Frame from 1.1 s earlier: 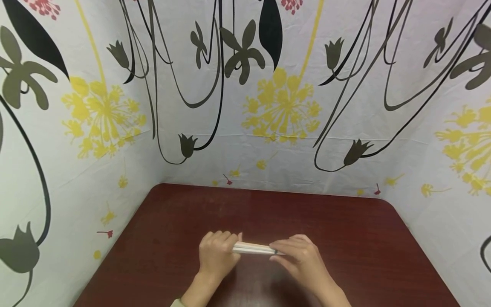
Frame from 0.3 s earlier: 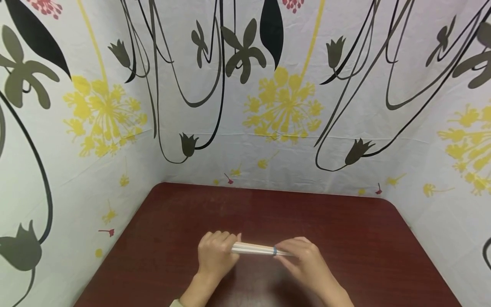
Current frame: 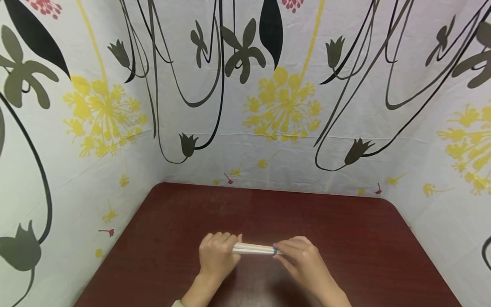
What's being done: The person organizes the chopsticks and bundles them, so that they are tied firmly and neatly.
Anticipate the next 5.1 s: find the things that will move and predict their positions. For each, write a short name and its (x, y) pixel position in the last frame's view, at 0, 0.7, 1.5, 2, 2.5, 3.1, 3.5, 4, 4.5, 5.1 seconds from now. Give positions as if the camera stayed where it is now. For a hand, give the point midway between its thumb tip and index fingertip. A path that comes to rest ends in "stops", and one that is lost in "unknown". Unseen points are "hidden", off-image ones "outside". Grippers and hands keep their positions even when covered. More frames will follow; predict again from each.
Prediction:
blue rubber band: (275, 251) (271, 252) (267, 253) (267, 252) (265, 255) (263, 259) (255, 254) (254, 252) stops
left hand: (238, 242) (246, 247) (239, 243) (241, 243) (244, 245) (243, 248) (237, 245) (237, 243) (238, 243) (236, 253)
right hand: (278, 251) (265, 260) (272, 255) (268, 254) (259, 257) (258, 261) (272, 257) (281, 256) (282, 253) (290, 254)

